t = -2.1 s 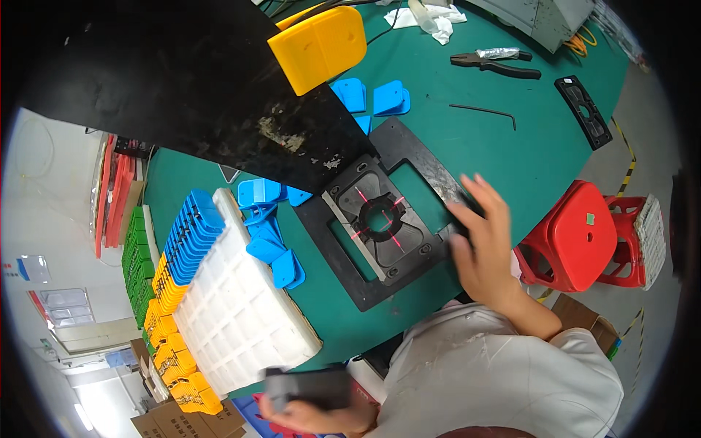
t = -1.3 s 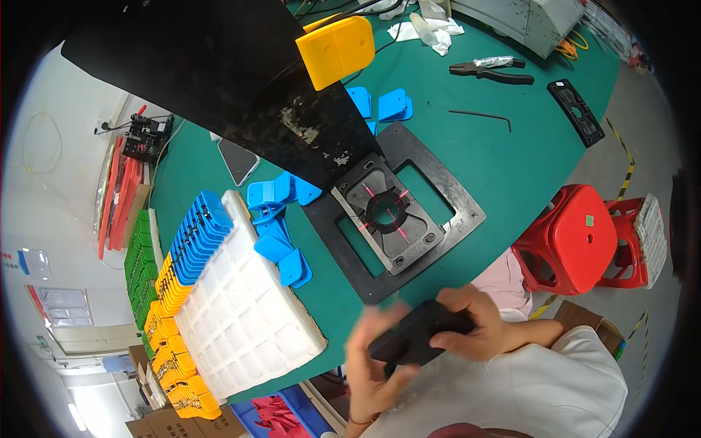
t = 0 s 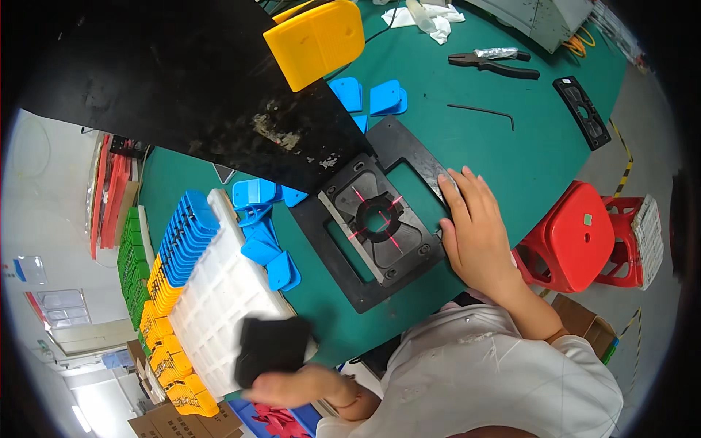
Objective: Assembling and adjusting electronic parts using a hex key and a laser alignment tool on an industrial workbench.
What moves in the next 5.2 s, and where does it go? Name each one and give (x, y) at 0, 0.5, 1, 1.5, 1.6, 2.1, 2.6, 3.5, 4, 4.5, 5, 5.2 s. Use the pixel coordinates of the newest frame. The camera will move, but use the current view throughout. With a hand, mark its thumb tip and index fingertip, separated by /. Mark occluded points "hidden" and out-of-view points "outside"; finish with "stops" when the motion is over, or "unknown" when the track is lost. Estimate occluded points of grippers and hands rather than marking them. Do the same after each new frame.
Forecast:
black square fixture plate: (273, 350) (279, 376) (324, 334) (270, 410) (366, 299) (273, 366) (347, 284) (268, 374) (292, 416) (401, 348) (503, 274) (521, 288)
left hand: (251, 375)/(237, 366) (277, 370)/(270, 349) (290, 367)/(273, 359) (285, 384)/(266, 383) (356, 311)/(333, 302) (254, 398)/(254, 372) (344, 289)/(328, 293) (257, 388)/(256, 362) outside/(245, 433) (383, 367)/(374, 356) (410, 284)/(393, 265) (411, 282)/(394, 264)
right hand: (445, 224)/(446, 182) (447, 220)/(446, 179) (449, 220)/(447, 179) (448, 218)/(446, 178) (451, 215)/(450, 175) (451, 217)/(450, 177) (446, 216)/(445, 178) (452, 215)/(453, 176) (451, 216)/(451, 176) (471, 294)/(466, 251) (504, 306)/(506, 283) (513, 316)/(521, 287)

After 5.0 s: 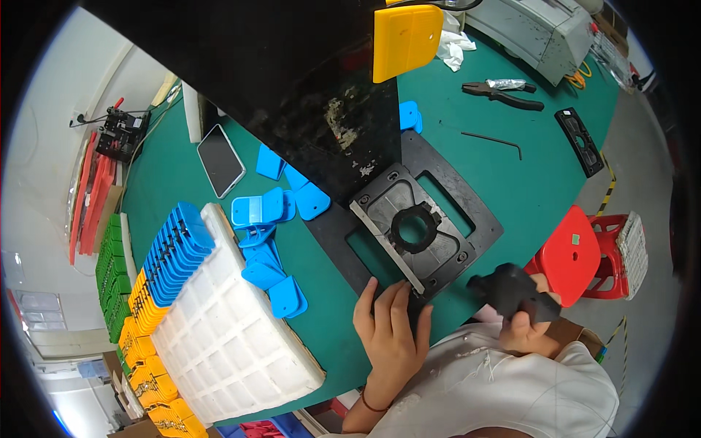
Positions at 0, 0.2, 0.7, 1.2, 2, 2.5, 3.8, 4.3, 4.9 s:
black square fixture plate: (514, 295) (531, 306) (531, 340) (528, 352) (486, 308) (496, 177) (502, 141) stops
left hand: (422, 309)/(406, 291) (422, 306)/(406, 290) (423, 305)/(407, 288) (419, 306)/(406, 285) (417, 305)/(405, 292) (396, 319)/(357, 301) unknown
right hand: (515, 324)/(514, 303) (525, 332)/(530, 305) (517, 357)/(540, 339) (517, 373)/(531, 352) (468, 320)/(487, 305) (514, 203)/(510, 179) (608, 317)/(607, 310) (573, 283)/(571, 275) (505, 219)/(505, 191)

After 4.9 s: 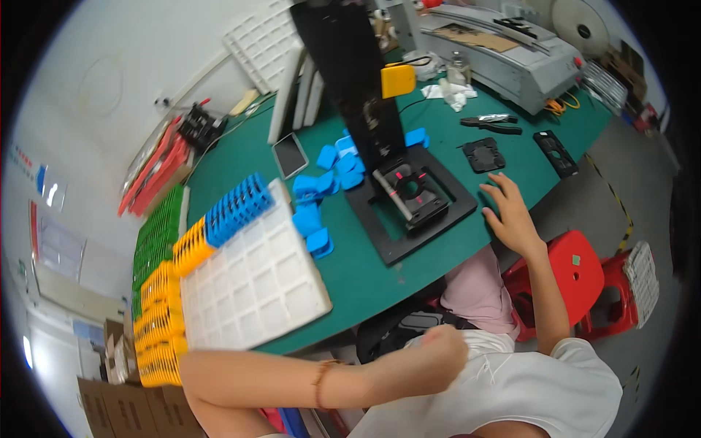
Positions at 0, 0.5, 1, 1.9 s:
black L-shaped hex key: (466, 145) hidden hidden (445, 188)
left hand: (439, 359)/(431, 361) (397, 268)/(418, 256) (395, 267)/(412, 248) (400, 254)/(420, 235)
right hand: (490, 211)/(487, 188) (466, 159)/(463, 146) (456, 140)/(453, 135) (441, 186)/(452, 174)

